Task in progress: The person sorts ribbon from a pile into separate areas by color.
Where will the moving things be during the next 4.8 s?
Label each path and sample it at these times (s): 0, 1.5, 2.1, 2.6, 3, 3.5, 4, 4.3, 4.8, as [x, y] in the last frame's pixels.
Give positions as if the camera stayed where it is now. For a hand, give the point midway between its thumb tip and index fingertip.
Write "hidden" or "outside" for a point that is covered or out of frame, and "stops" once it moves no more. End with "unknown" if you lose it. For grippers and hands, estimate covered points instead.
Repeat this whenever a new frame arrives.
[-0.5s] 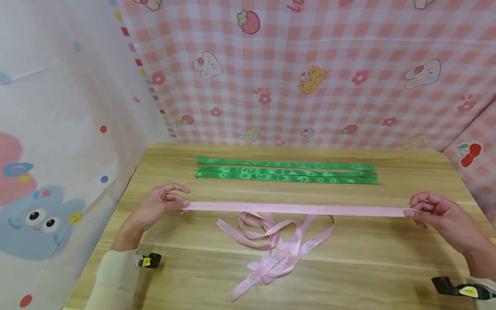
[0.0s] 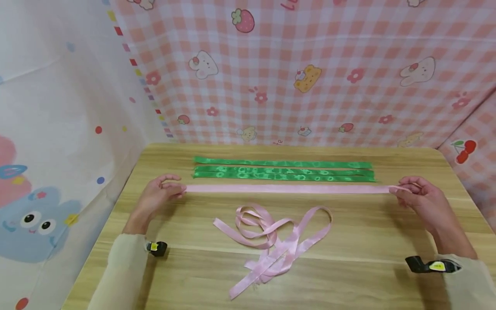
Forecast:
pink satin ribbon: [288, 189] [284, 198] stops
pink satin ribbon: [277, 225] [277, 225] [277, 225] [278, 224] [278, 224] [283, 209] [287, 195] [291, 195] [292, 213]
left hand: [184, 182] [187, 186] [221, 185] [281, 219] [273, 225] [268, 211] [238, 191] [218, 191] [208, 192]
right hand: [387, 185] [386, 191] [342, 191] [284, 219] [284, 219] [298, 208] [328, 189] [351, 191] [351, 205]

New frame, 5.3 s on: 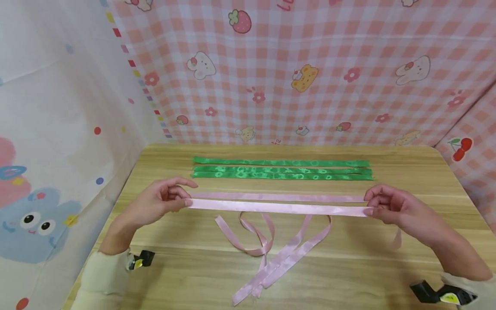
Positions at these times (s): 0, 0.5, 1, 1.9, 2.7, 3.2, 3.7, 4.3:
pink satin ribbon: [329, 218] [329, 218] [329, 218] [329, 218] [329, 218] [329, 218] [329, 218] [314, 216]
left hand: [195, 193] [181, 197] [178, 199] [181, 191] [174, 191] [175, 191] [176, 189] [246, 200]
right hand: [359, 205] [376, 211] [383, 210] [376, 197] [379, 197] [379, 197] [383, 197] [296, 216]

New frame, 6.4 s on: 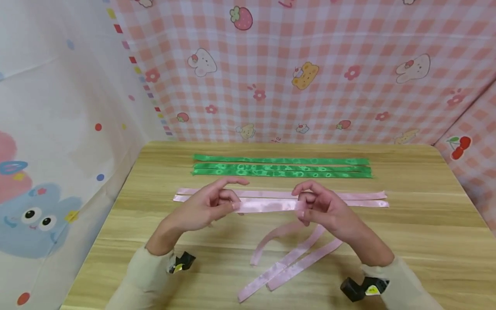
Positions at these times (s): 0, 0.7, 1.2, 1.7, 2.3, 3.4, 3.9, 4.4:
pink satin ribbon: [270, 206] [281, 192] [281, 191] [280, 195] [280, 204] [280, 202] [280, 207] [279, 207]
left hand: [243, 192] [196, 185] [188, 185] [182, 188] [177, 196] stops
right hand: [292, 203] [336, 183] [354, 183] [366, 188] [379, 199] [379, 196] [378, 202] [381, 201]

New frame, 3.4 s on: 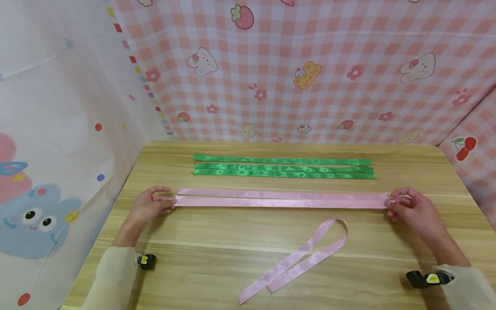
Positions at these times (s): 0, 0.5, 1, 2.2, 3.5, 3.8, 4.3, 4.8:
pink satin ribbon: [340, 220] [340, 220] [340, 220] [340, 220] [335, 217] [324, 215] [307, 211] [297, 213]
left hand: [175, 194] [174, 195] [175, 195] [174, 195] [302, 217] [310, 213] [299, 196] [264, 201]
right hand: [381, 198] [381, 203] [383, 203] [386, 202] [331, 214] [321, 210] [311, 205] [327, 206]

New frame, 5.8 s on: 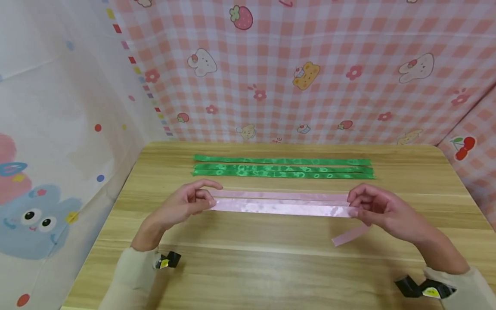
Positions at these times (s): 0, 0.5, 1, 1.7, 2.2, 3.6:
pink satin ribbon: [298, 210] [298, 208] [291, 209] [283, 227] [282, 233] [282, 216]
left hand: [218, 194] [207, 193] [195, 194] [179, 211] [177, 216] [174, 202]
right hand: [346, 206] [350, 206] [362, 208] [381, 223] [386, 231] [385, 212]

